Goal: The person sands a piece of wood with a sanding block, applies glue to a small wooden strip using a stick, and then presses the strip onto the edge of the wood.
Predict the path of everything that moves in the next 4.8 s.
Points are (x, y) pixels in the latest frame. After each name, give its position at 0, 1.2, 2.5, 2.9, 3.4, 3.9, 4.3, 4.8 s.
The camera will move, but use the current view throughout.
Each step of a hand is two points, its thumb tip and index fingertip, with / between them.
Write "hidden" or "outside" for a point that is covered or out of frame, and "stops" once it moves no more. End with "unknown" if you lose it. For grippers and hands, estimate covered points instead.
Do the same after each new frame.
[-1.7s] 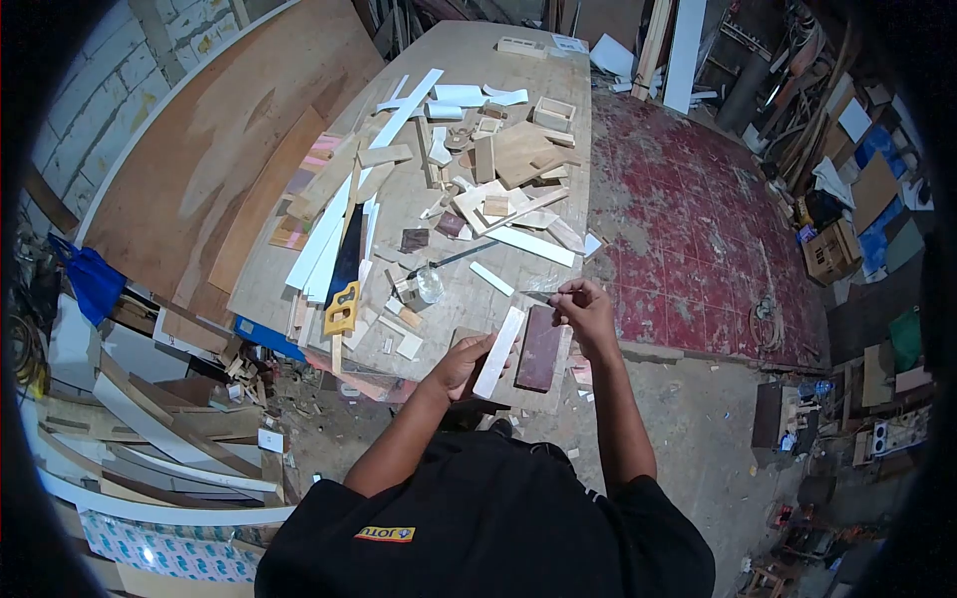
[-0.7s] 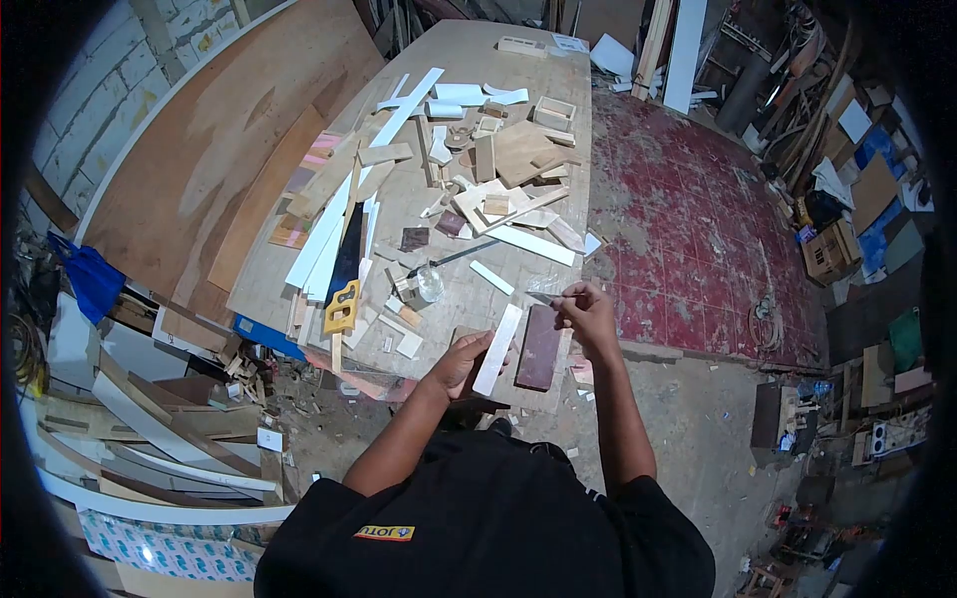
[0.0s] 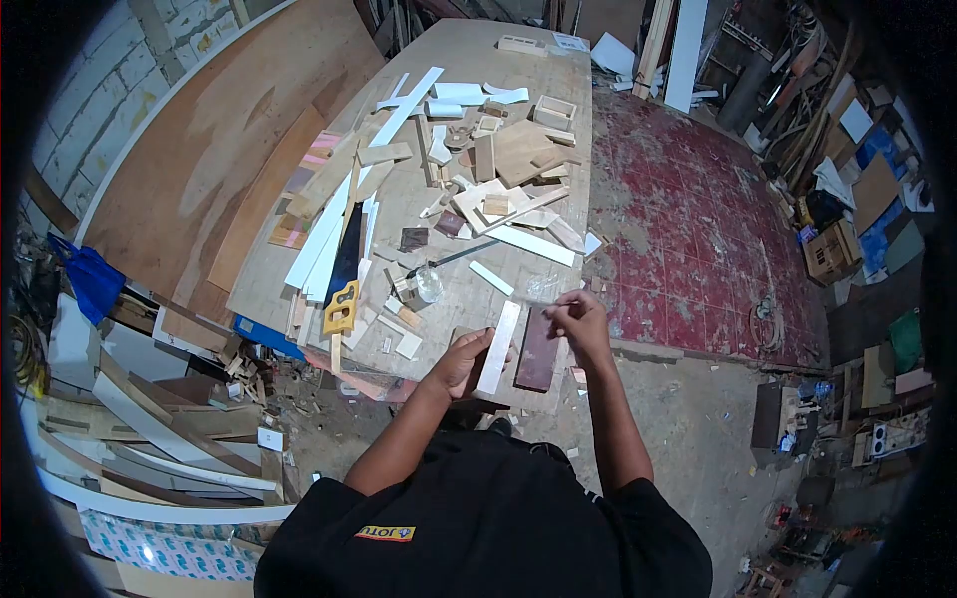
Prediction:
thin pointed glue stick: (544, 308) (543, 305) (540, 304) (544, 300) (520, 334) (546, 311) (547, 304) (522, 323)

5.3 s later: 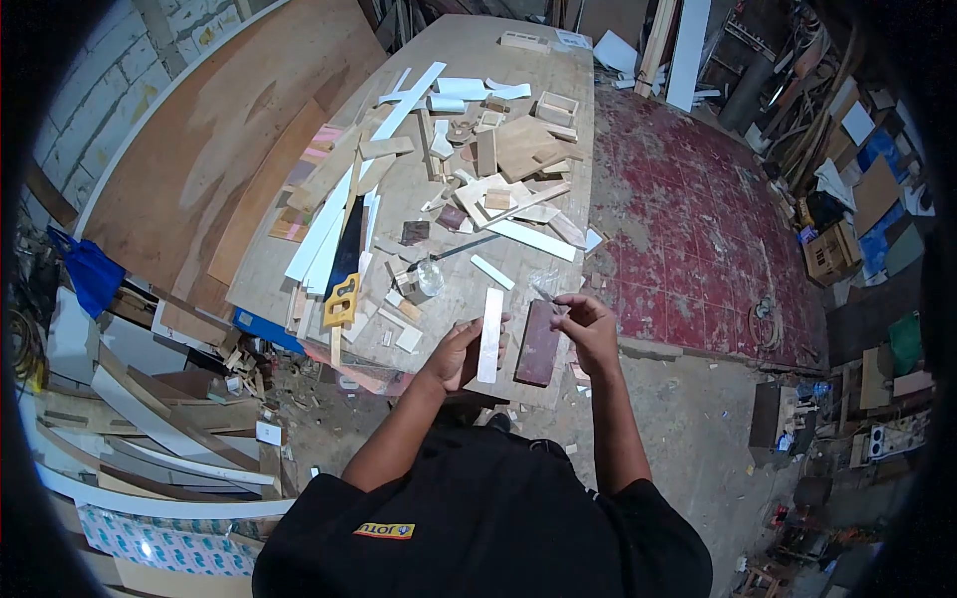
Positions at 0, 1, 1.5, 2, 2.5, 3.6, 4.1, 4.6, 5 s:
small white wooden strip: (490, 336) (491, 335) (493, 335) (489, 325) (489, 325) (478, 319) (466, 309) stops
thin pointed glue stick: (550, 300) (517, 316) (518, 304) (508, 307) (506, 313) (497, 324) (489, 331) (492, 329) (489, 337)
left hand: (482, 316)/(504, 318) (475, 315)/(496, 316) (479, 316)/(500, 316) (477, 306)/(498, 310) (476, 306)/(493, 313) (464, 298)/(488, 303) (452, 295)/(476, 293) stops
right hand: (557, 313)/(559, 302) (526, 329)/(532, 319) (530, 311)/(530, 305) (522, 319)/(519, 309) (520, 325)/(517, 314) (522, 334)/(518, 323) (508, 350)/(502, 338) (511, 349)/(508, 338) (513, 353)/(511, 342)

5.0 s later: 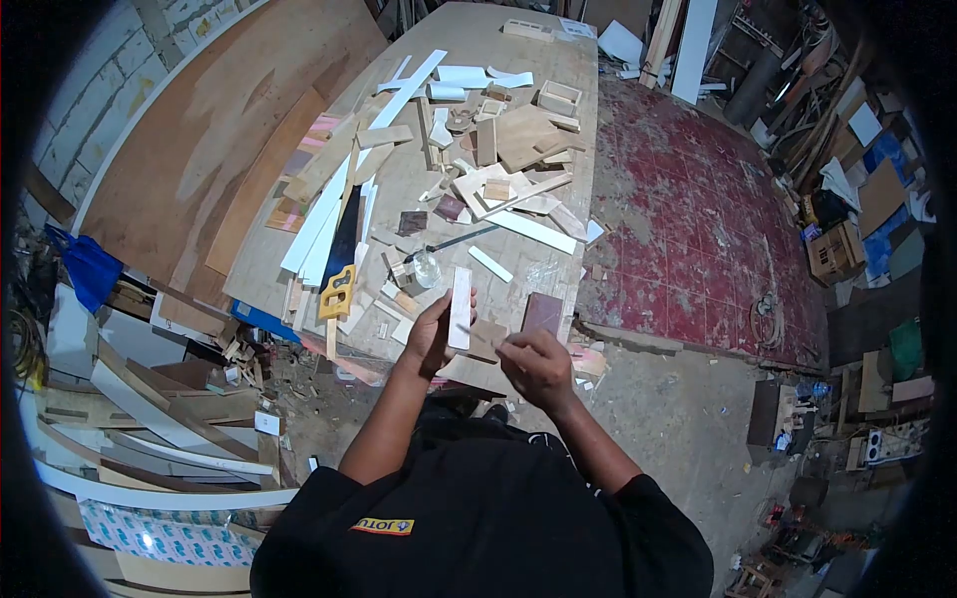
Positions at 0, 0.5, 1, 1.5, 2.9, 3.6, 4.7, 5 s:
small white wooden strip: (461, 308) (458, 306) (459, 305) (457, 321) (463, 344) (466, 323) (462, 306) (441, 292)
thin pointed glue stick: (481, 336) (477, 354) (488, 317) (478, 308) (515, 302) (494, 315) (488, 322) (488, 338)
left hand: (448, 291)/(472, 291) (446, 287)/(470, 289) (447, 287)/(472, 289) (444, 301)/(468, 308) (454, 320)/(486, 328) (454, 301)/(477, 305) (443, 293)/(463, 288) (419, 281)/(439, 275)
right hand: (506, 352)/(504, 342) (502, 364)/(500, 357) (505, 331)/(503, 318) (509, 320)/(498, 310) (536, 320)/(532, 306) (515, 337)/(512, 323) (499, 337)/(498, 332) (505, 348)/(505, 339)

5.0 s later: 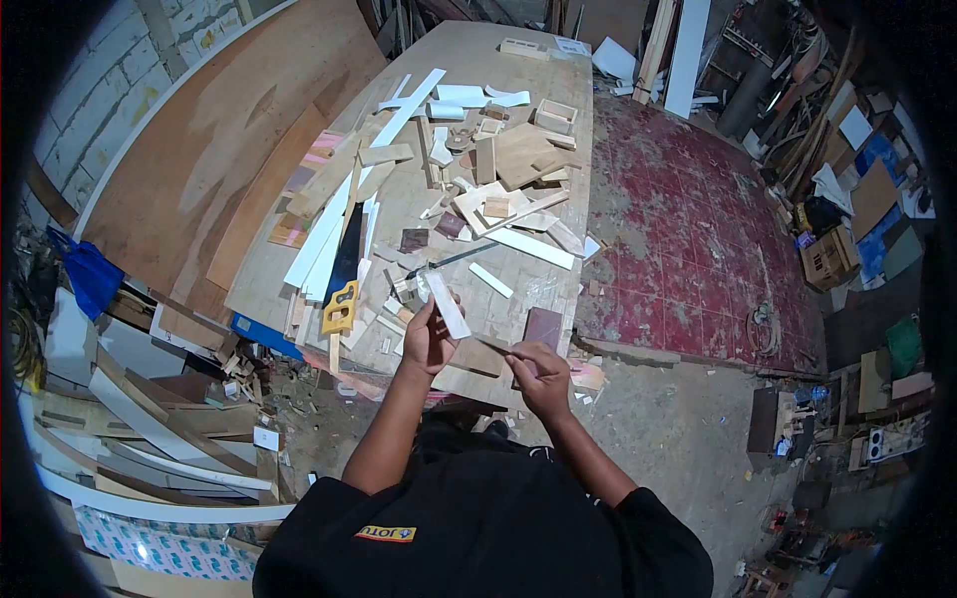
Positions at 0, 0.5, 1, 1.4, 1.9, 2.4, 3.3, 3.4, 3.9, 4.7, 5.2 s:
small white wooden strip: (447, 305) (442, 308) (390, 334) (366, 336) (313, 297) (284, 322) (344, 277) (347, 279) (359, 290) (355, 294) (360, 286)
thin pointed glue stick: (493, 348) (487, 359) (492, 320) (459, 316) (399, 311) (359, 290) (369, 198) (373, 176) (471, 285) (413, 234) (414, 238)
left hand: (426, 294)/(445, 289) (423, 296)/(441, 293) (375, 328)/(389, 321) (348, 329)/(361, 324) (297, 290)/(312, 287) (270, 317)/(282, 311) (333, 265)/(344, 265) (336, 268)/(348, 268) (348, 279)/(357, 279) (342, 288)/(353, 286) (347, 280)/(357, 278)
right hand: (510, 358)/(510, 350) (512, 368)/(505, 357) (501, 327)/(505, 326) (468, 320)/(468, 322) (400, 315)/(399, 317) (363, 295)/(364, 293) (284, 170)/(284, 161) (409, 180)/(405, 170) (477, 295)/(480, 291) (425, 237)/(425, 237) (441, 242)/(444, 241)

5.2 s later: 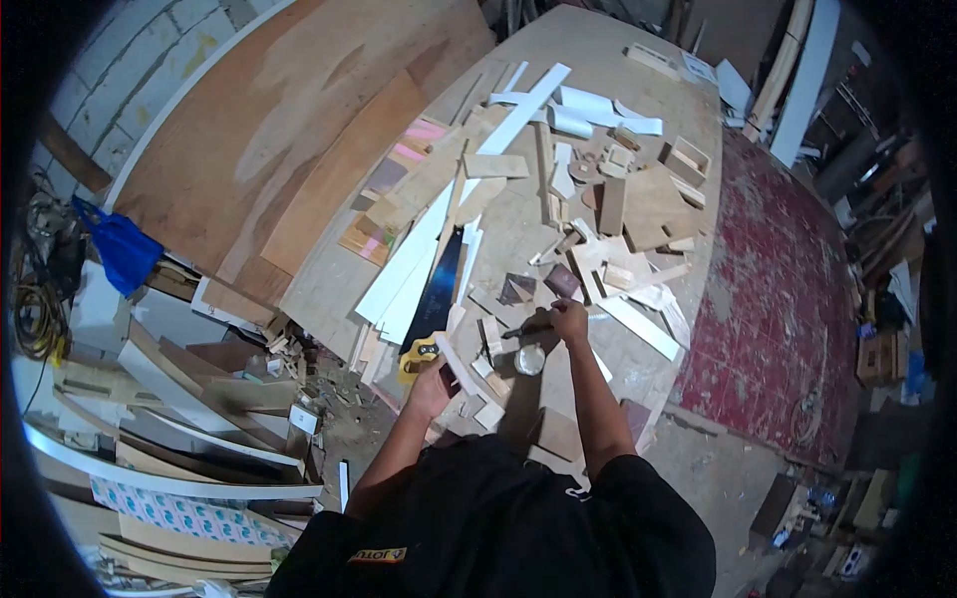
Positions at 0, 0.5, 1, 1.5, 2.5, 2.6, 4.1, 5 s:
small white wooden strip: (456, 363) (540, 391) (570, 413) (568, 430) stops
left hand: (442, 354)/(453, 350) (526, 380)/(541, 378) (554, 404)/(558, 406) (555, 411)/(556, 420) (541, 425)/(548, 405) stops
right hand: (552, 309)/(555, 305) (565, 420)/(566, 414) (574, 442)/(586, 437) (580, 460)/(584, 448) (591, 448)/(600, 437) (590, 447)/(599, 436) (588, 444)/(595, 438) (590, 442)/(592, 440)

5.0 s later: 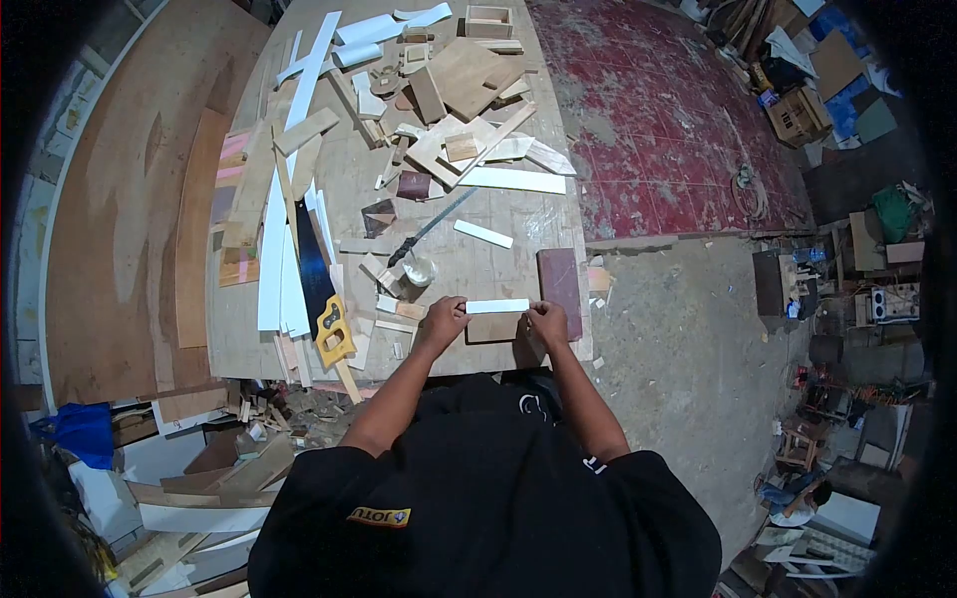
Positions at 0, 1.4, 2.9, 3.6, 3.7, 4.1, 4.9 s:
small white wooden strip: (498, 305) (497, 306) (489, 323) (485, 323) (481, 323) (471, 319) (466, 307)
rectangular brown wood piece: (492, 327) (492, 327) (488, 317) (483, 312) (479, 312) (472, 308) (468, 294)
left hand: (469, 314)/(465, 301) (469, 307)/(466, 303) (487, 331)/(483, 316) (474, 333)/(469, 321) (471, 331)/(466, 318) (464, 330)/(461, 310) (430, 320)/(426, 292)
right hand: (529, 311)/(531, 308) (528, 301)/(532, 302) (508, 330)/(508, 317) (498, 326)/(502, 316) (496, 324)/(499, 315) (488, 319)/(492, 309) (506, 319)/(513, 292)

